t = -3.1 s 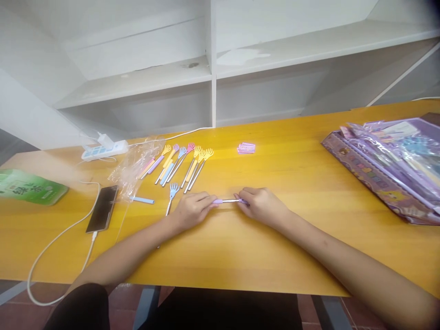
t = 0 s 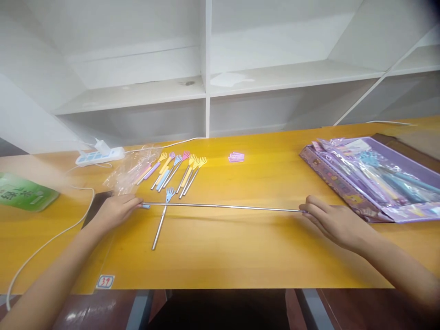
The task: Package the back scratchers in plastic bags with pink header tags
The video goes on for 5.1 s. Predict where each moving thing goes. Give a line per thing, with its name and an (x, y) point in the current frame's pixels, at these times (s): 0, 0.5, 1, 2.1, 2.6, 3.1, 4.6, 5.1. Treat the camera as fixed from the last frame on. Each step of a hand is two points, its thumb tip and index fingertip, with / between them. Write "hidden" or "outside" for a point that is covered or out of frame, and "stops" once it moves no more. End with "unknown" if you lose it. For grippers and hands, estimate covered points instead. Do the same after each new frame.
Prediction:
purple telescopic back scratcher: (221, 207) (215, 210) (217, 211) (246, 213) (242, 208) (218, 203) (247, 214) (253, 205)
left hand: (138, 203)/(139, 205) (204, 210)/(201, 211) (209, 212)/(203, 212) (159, 205)/(157, 204) (171, 203)/(174, 201) (214, 207)/(207, 205) (150, 211)/(153, 211) (150, 210)/(153, 206)
right hand: (306, 213)/(302, 213) (225, 210)/(228, 209) (223, 214)/(228, 214) (337, 223)/(328, 219) (315, 212)/(306, 209) (227, 206)/(227, 209) (343, 222)/(332, 215) (348, 207)/(341, 203)

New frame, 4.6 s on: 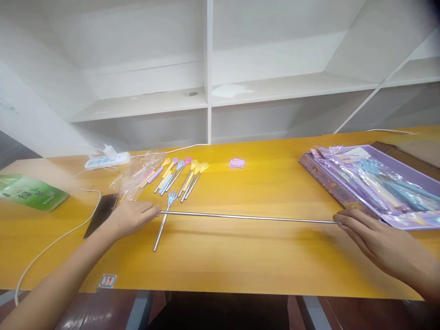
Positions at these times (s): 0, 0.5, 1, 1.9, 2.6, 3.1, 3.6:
purple telescopic back scratcher: (246, 217) (251, 209) (245, 180) (219, 204) (221, 202) (227, 197) (226, 196)
left hand: (153, 212)/(156, 212) (153, 211)/(156, 208) (143, 187)/(150, 182) (210, 208)/(212, 206) (211, 207)/(214, 205) (185, 178)/(183, 180) (149, 186)/(142, 168)
right hand: (342, 228)/(331, 222) (346, 213)/(340, 209) (344, 179)/(330, 174) (230, 204)/(227, 202) (231, 200)/(231, 203) (237, 192)/(239, 192) (237, 193)/(239, 193)

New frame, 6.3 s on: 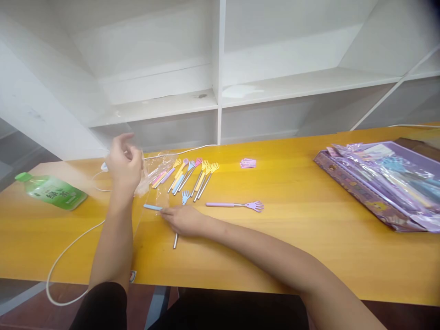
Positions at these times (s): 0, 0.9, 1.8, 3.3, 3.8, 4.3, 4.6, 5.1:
clear plastic bag with header: hidden (204, 175) (219, 198) (218, 190) (217, 186) (212, 183) (208, 179) (205, 177)

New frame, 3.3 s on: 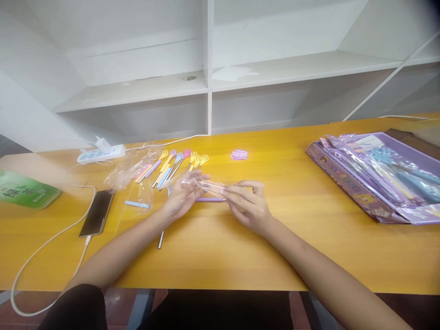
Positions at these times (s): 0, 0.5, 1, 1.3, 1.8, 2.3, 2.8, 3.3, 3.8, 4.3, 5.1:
purple telescopic back scratcher: (221, 200) (221, 200) (221, 200) (221, 200) (221, 200) (222, 203) (244, 168) (266, 177) (256, 185) (265, 186) (248, 199)
clear plastic bag with header: (203, 186) (202, 182) (197, 178) (192, 173) (189, 171) (184, 169) (184, 172) (183, 170) (183, 169) (193, 174) (167, 207)
left hand: (197, 182)/(200, 173) (188, 176)/(195, 168) (186, 171)/(189, 161) (179, 168)/(185, 159) (175, 161)/(181, 155) (171, 158)/(179, 153) (168, 158)/(176, 151) (168, 158)/(173, 150) (166, 158)/(171, 150) (187, 176)/(183, 160) (219, 213)/(213, 183)
right hand: (231, 200)/(220, 192) (228, 204)/(217, 190) (226, 205)/(214, 189) (229, 202)/(214, 189) (234, 202)/(221, 191) (230, 204)/(228, 204) (247, 177)/(248, 180) (258, 176)/(259, 177) (248, 181)/(252, 188) (253, 177)/(248, 179) (228, 197)/(239, 196)

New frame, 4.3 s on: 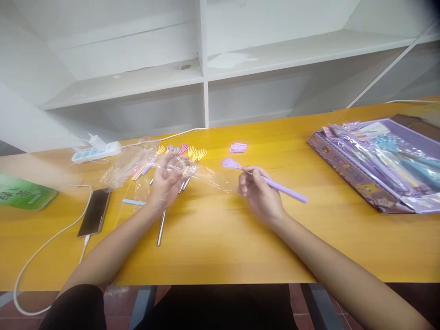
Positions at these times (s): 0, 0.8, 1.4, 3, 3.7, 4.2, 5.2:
purple telescopic back scratcher: (264, 180) (247, 194) (249, 195) (249, 184) (243, 184) (237, 192) (203, 193)
clear plastic bag with header: (189, 171) (163, 205) (187, 196) (183, 188) (189, 185) (176, 193) (177, 184)
left hand: (182, 173)/(178, 156) (217, 209)/(210, 178) (214, 207)/(208, 185) (205, 193)/(204, 177) (197, 182)/(201, 175) unknown
right hand: (252, 171)/(247, 174) (226, 193)/(237, 191) (227, 193)/(234, 191) (246, 176)/(246, 184) (243, 178)/(243, 187) (233, 188)/(235, 192) (221, 205)/(223, 199)

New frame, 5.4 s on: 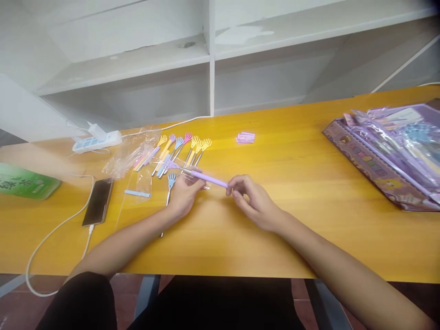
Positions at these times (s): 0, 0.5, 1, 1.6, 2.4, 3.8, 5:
purple telescopic back scratcher: (197, 174) (204, 184) (200, 178) (202, 173) (204, 170) (208, 174) (211, 171)
clear plastic bag with header: (175, 166) (186, 165) (192, 168) (197, 168) (204, 170) (204, 168) (207, 161)
left hand: (208, 180)/(200, 173) (221, 195)/(214, 187) (227, 206)/(220, 196) (227, 212)/(225, 204) (210, 179)/(213, 178) (219, 190)/(218, 185) (220, 202)/(219, 194)
right hand: (232, 195)/(229, 190) (230, 200)/(228, 199) (226, 207)/(223, 205) (224, 205)/(219, 196) (226, 198)/(223, 191) (226, 199)/(226, 199) (220, 199)/(224, 199)

